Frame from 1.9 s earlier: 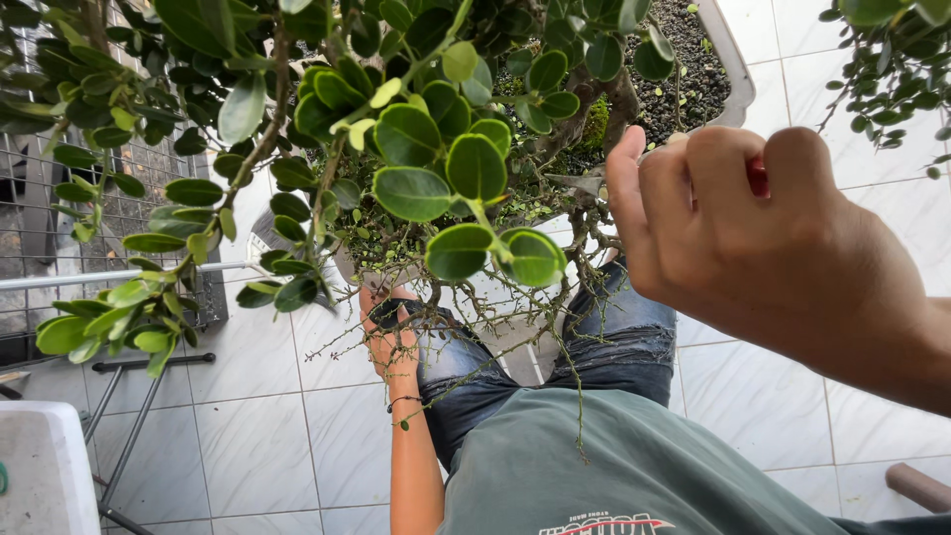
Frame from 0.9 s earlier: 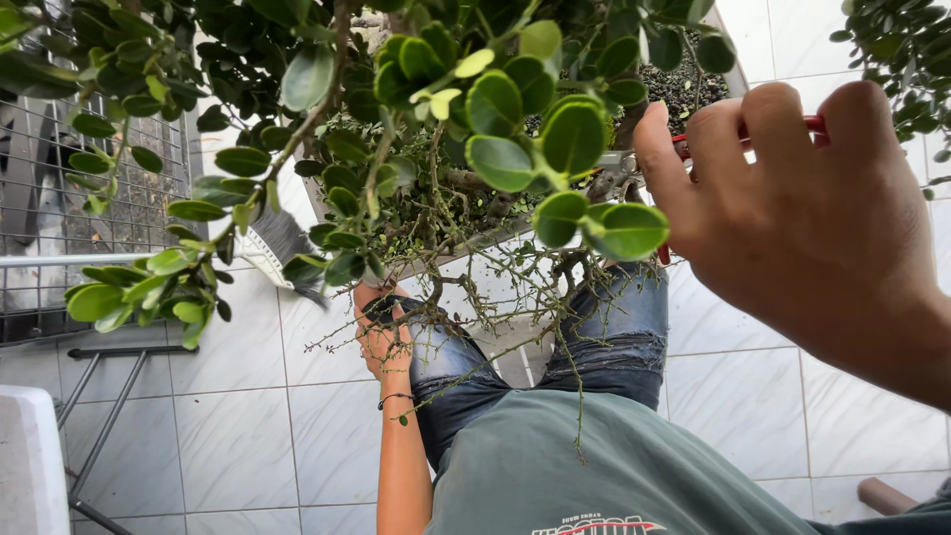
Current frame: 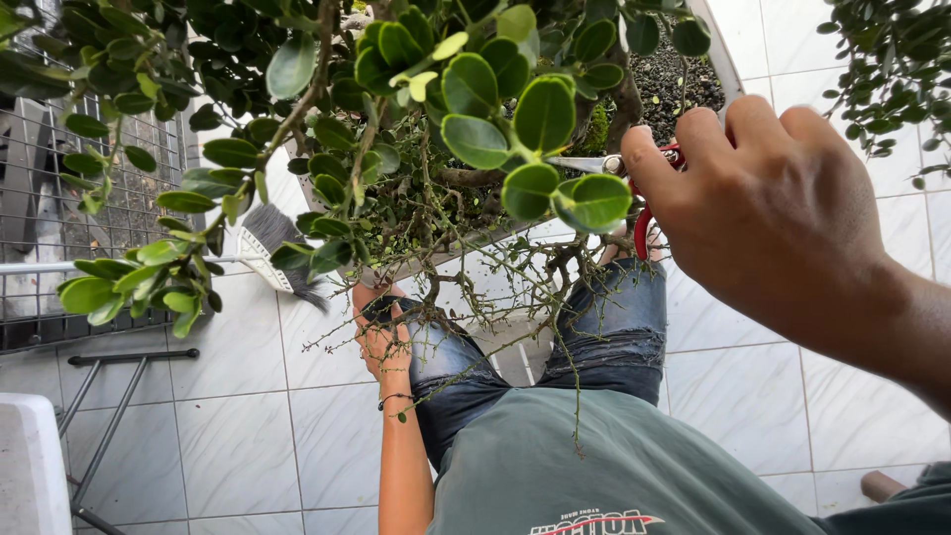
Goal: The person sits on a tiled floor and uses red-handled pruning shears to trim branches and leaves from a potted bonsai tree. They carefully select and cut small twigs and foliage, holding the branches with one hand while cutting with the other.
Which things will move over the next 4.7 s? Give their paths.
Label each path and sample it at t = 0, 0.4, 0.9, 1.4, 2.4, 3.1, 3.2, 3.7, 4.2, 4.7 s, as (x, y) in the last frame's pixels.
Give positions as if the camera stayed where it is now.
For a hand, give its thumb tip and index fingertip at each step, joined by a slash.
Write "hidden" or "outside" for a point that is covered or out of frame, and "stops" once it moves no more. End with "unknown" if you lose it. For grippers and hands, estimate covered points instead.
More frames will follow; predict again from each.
left hand: (390, 313)/(397, 304) (396, 313)/(347, 316) (394, 312)/(350, 315) (394, 314)/(352, 315) (393, 312)/(358, 296) (388, 310)/(406, 310) (391, 314)/(358, 295) (393, 315)/(358, 295) (395, 311)/(354, 312) (395, 311)/(351, 318)
right hand: (709, 143)/(676, 166) (705, 160)/(696, 167) (684, 171)/(665, 161) (668, 165)/(656, 169) (696, 191)/(689, 185) (664, 208)/(638, 128) (672, 197)/(641, 126) (668, 195)/(652, 139) (674, 191)/(658, 137) (675, 188)/(659, 132)

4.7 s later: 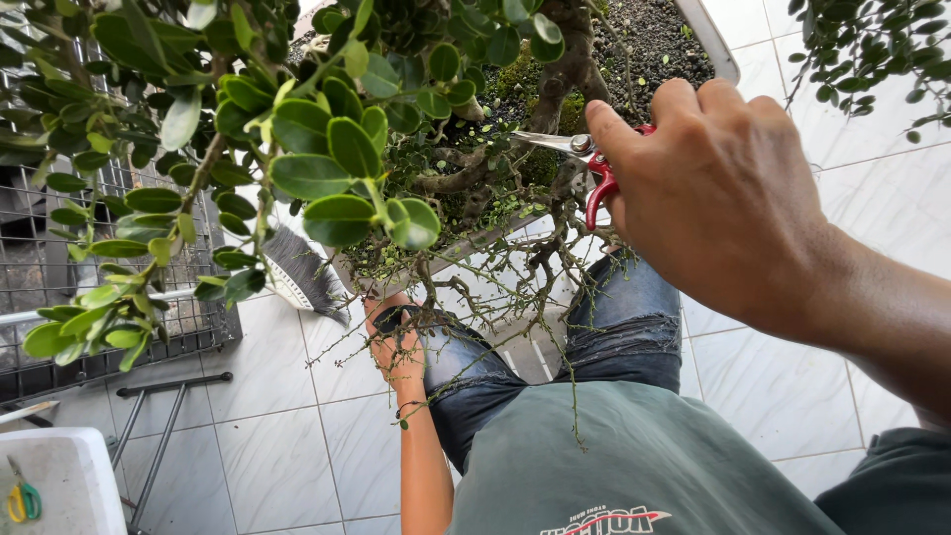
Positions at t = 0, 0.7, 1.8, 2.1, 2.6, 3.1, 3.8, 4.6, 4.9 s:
red-handled pruning shears: (591, 152) (581, 148) (730, 280) (752, 260) (846, 280) (696, 231) (548, 194) (545, 175) (561, 181)
left hand: (404, 320)/(363, 331) (404, 321)/(361, 330) (363, 423)/(373, 396) (377, 408)/(361, 377) (403, 315)/(417, 258) (420, 256)/(436, 212) (431, 238)/(462, 231) (441, 221)/(457, 209) (376, 208)/(444, 198)
right hand: (640, 174)/(618, 120) (649, 158)/(627, 145) (731, 305)/(702, 263) (745, 278)/(719, 269) (831, 292)/(813, 256) (707, 250)/(683, 209) (562, 164)/(623, 183) (704, 88)/(604, 106) (597, 173)/(606, 187)

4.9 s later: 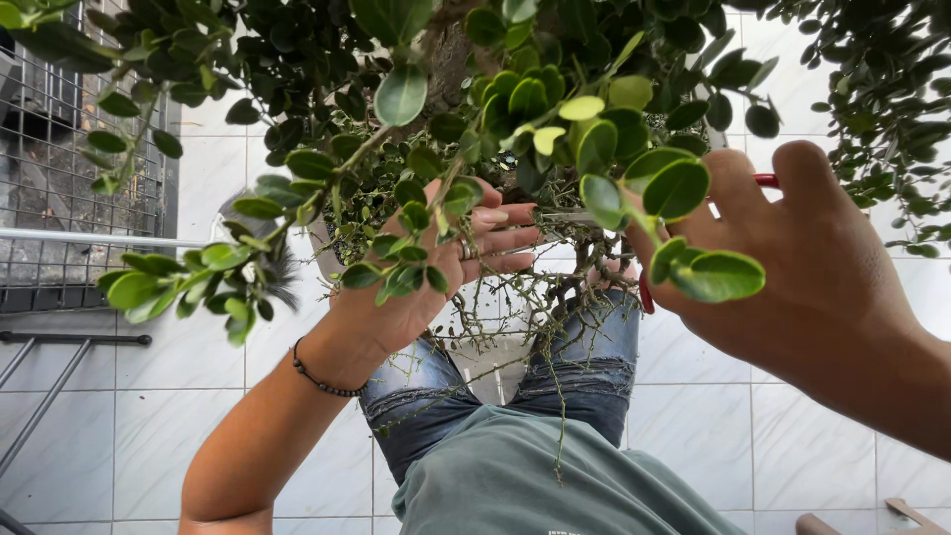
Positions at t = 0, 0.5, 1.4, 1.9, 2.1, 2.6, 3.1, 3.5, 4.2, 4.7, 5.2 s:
red-handled pruning shears: (624, 221) (663, 209) (677, 185) (726, 175) (725, 175) (730, 175) (722, 170) (718, 173) (648, 239) (606, 231) (612, 237)
left hand: (445, 204)/(504, 209) (437, 238)/(463, 220) (456, 230)/(467, 216) (446, 219)/(462, 230) (453, 226)/(458, 240) (465, 224)/(473, 210) (490, 219)/(511, 194) (483, 218)/(504, 195) (486, 224)/(477, 207) (505, 239)/(514, 222) (475, 223)/(517, 236)
right hand: (662, 222)/(666, 237) (668, 208)/(697, 266) (657, 191)/(710, 225) (632, 195)/(681, 206) (622, 205)/(697, 219) (627, 226)/(681, 199) (625, 215)/(678, 199) (630, 213)/(682, 202) (698, 236)/(687, 228) (737, 263)/(700, 274) (688, 246)/(675, 288)

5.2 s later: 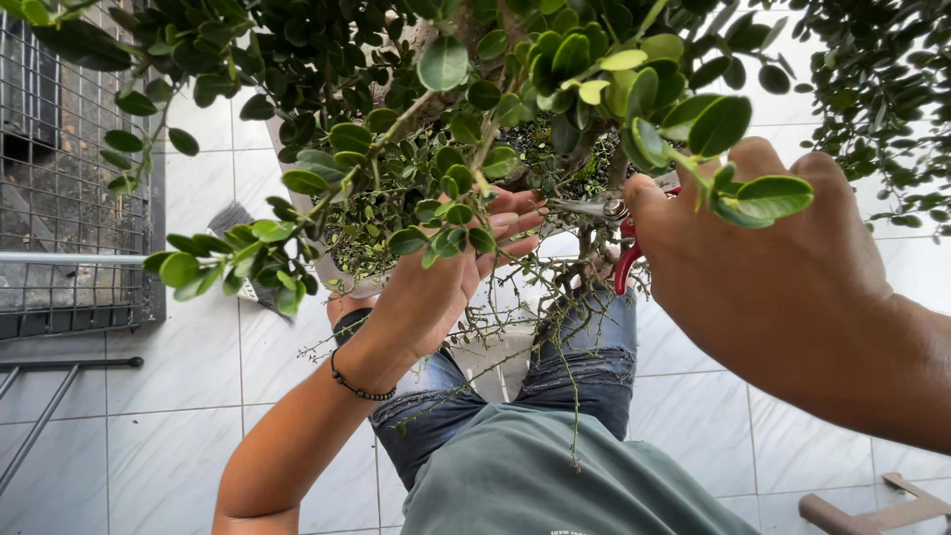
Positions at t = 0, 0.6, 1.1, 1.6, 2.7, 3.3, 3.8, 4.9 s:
red-handled pruning shears: (621, 217) (620, 212) (628, 211) (615, 210) (657, 198) (676, 179) (672, 176) (636, 183)
left hand: (486, 211)/(527, 224) (507, 223)/(510, 213) (512, 225)/(512, 212) (485, 210)/(513, 217) (526, 206)/(534, 185) (549, 195)/(560, 177) (551, 195)/(557, 186) (546, 198)/(572, 156)
right hand: (696, 221)/(687, 262) (675, 218)/(686, 255) (689, 239)/(673, 235) (707, 228)/(698, 271) (699, 213)/(694, 185) (740, 157)/(693, 159) (734, 161)/(710, 163) (671, 157)/(674, 175)

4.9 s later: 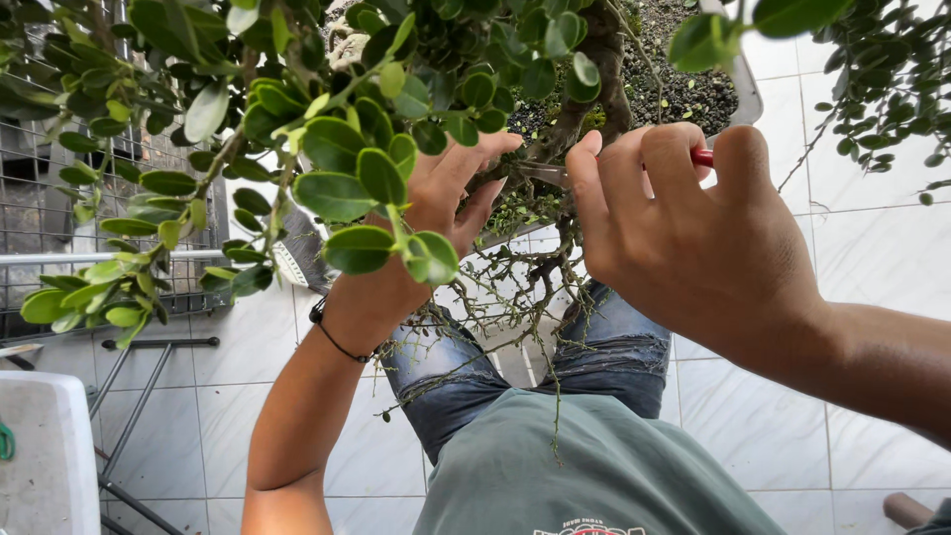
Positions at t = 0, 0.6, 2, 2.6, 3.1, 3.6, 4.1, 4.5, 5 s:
red-handled pruning shears: (574, 178) (560, 176) (632, 177) (602, 172) (584, 163) (604, 168) stops
left hand: (501, 195)/(520, 150) (497, 201)/(512, 156) (503, 148)/(494, 154) (451, 163)/(501, 164) (445, 176)/(497, 173) (491, 134)/(488, 164) (516, 134)/(510, 135) (508, 137)/(510, 145) (522, 131)/(514, 120)
right hand: (606, 149)/(616, 167) (610, 146)/(625, 210) (710, 187)/(702, 200) (673, 180)/(666, 194) (656, 169)/(650, 198) (684, 179)/(677, 200) (676, 172)/(663, 184) (671, 167)/(660, 186) (673, 165)/(659, 192)

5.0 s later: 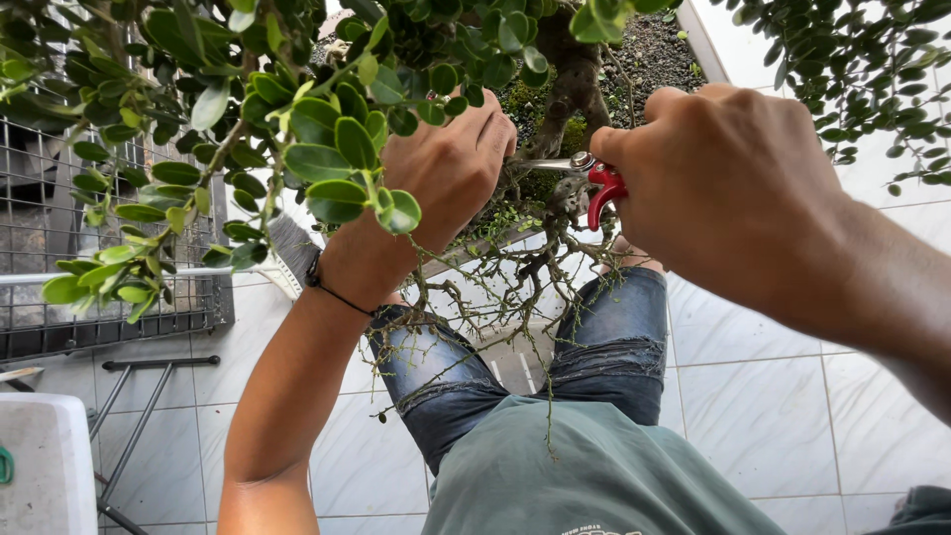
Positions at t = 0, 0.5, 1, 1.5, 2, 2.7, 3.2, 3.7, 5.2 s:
red-handled pruning shears: (590, 166) (585, 163) (576, 166) (585, 162) (586, 161) (573, 172) (592, 154) (565, 170) (647, 192)
left hand: (509, 140)/(500, 131) (501, 142)/(498, 154) (465, 153)/(494, 148) (478, 154)/(491, 161) (489, 155)/(497, 150) (505, 145)/(496, 153) (450, 159)/(480, 143) (436, 175)/(459, 185) (485, 223)/(485, 197)
right hand: (649, 167)/(638, 193) (639, 165)/(627, 186) (641, 165)/(636, 193) (643, 167)/(608, 177) (645, 165)/(612, 170) (635, 175)/(636, 199) (656, 157)/(609, 134) (643, 171)/(627, 203) (683, 241)/(658, 163)

